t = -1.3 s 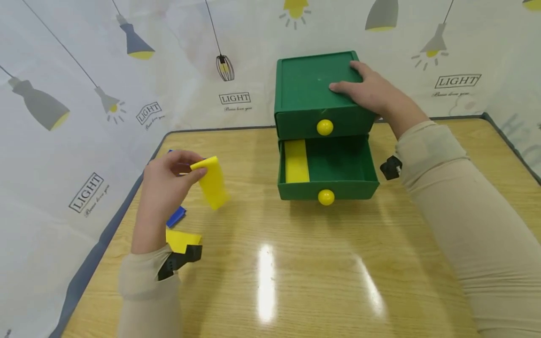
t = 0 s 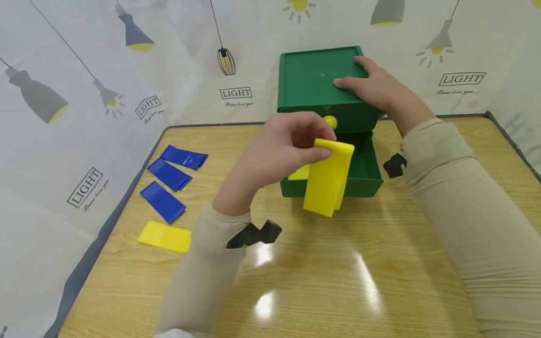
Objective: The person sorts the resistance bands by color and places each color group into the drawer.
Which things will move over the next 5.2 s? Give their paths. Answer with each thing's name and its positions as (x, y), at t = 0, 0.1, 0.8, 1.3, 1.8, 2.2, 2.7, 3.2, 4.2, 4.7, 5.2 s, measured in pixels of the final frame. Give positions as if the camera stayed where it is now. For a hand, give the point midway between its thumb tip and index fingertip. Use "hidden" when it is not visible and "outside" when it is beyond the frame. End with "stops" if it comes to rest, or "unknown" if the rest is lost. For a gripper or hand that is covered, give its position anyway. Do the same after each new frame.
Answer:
yellow resistance band: (328, 177) (326, 170) (329, 174) (327, 164) (323, 161) (324, 162) (326, 162) (323, 159) (315, 157) stops
left hand: (329, 148) (327, 141) (325, 149) (326, 153) (321, 145) (323, 151) (322, 154) (312, 164) (279, 151) (175, 171) (145, 208)

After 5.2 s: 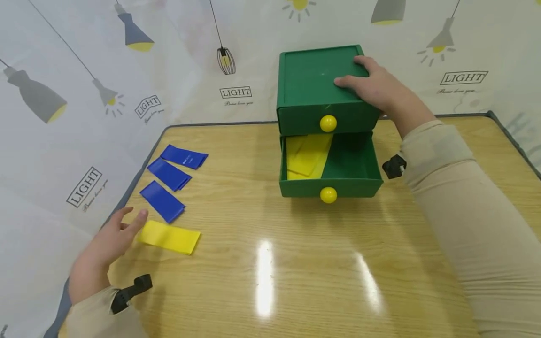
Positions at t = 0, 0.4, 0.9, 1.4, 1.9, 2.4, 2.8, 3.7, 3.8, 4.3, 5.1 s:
yellow resistance band: (170, 238) (171, 237) (170, 238) (173, 211) (244, 194) (321, 196) (342, 195) (342, 175) (341, 176) stops
left hand: (145, 207) (154, 224) (154, 229) (170, 197) (241, 172) (318, 173) (341, 175) (335, 144) (335, 144) (331, 148) (327, 156)

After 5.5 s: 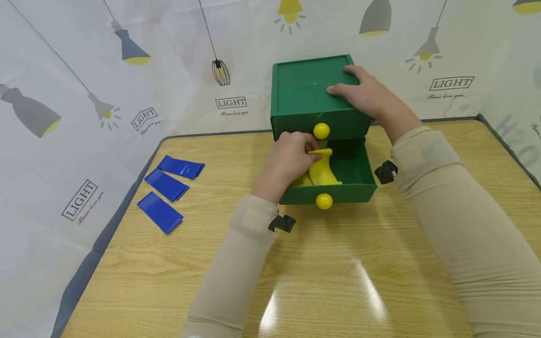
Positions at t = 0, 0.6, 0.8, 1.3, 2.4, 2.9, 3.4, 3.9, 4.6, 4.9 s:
left hand: (318, 155) (319, 157) (315, 154) (310, 165) (292, 159) (246, 153) (249, 176) (299, 206) (325, 199) (328, 190)

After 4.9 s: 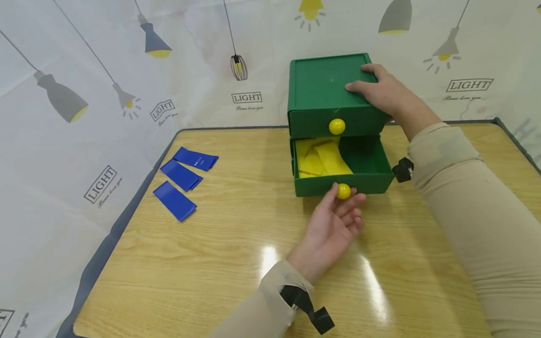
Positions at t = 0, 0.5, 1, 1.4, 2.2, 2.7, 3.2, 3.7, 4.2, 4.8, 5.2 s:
green drawer with yellow knob: (342, 173) (338, 161) (336, 149) stops
green drawer with yellow knob: hidden hidden (331, 168) (331, 168) (331, 168) (331, 168) (332, 169) (335, 177) (334, 190) stops
left hand: (341, 185) (337, 168) (333, 149) (332, 151) (331, 162) (329, 170) (328, 172) (333, 190) (333, 211) (227, 165) (163, 163)

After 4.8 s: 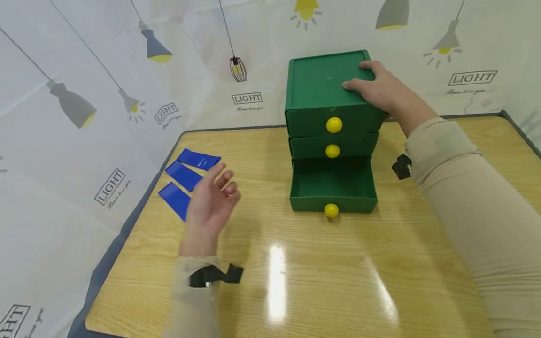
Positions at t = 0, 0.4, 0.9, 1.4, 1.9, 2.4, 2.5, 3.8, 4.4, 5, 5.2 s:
blue resistance band: (177, 200) (177, 200) (182, 202) (181, 201) (182, 199) (201, 172) (205, 168) (313, 175) (312, 181) stops
left hand: (226, 166) (166, 165) (171, 182) (173, 191) (174, 183) (196, 159) (200, 155) (307, 154) (310, 165) stops

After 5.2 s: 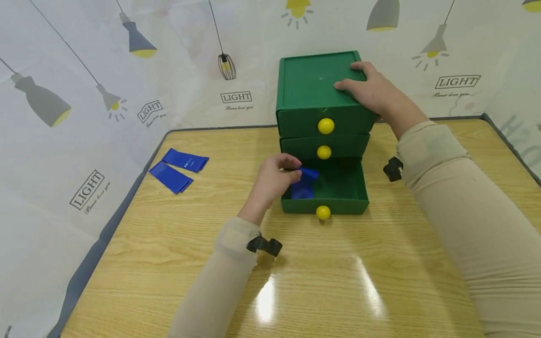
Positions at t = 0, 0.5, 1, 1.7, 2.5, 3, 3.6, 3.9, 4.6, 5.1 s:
left hand: (301, 169) (302, 168) (312, 179) (320, 208) (266, 163) (238, 160) (228, 154) (222, 154) (158, 167) (167, 177)

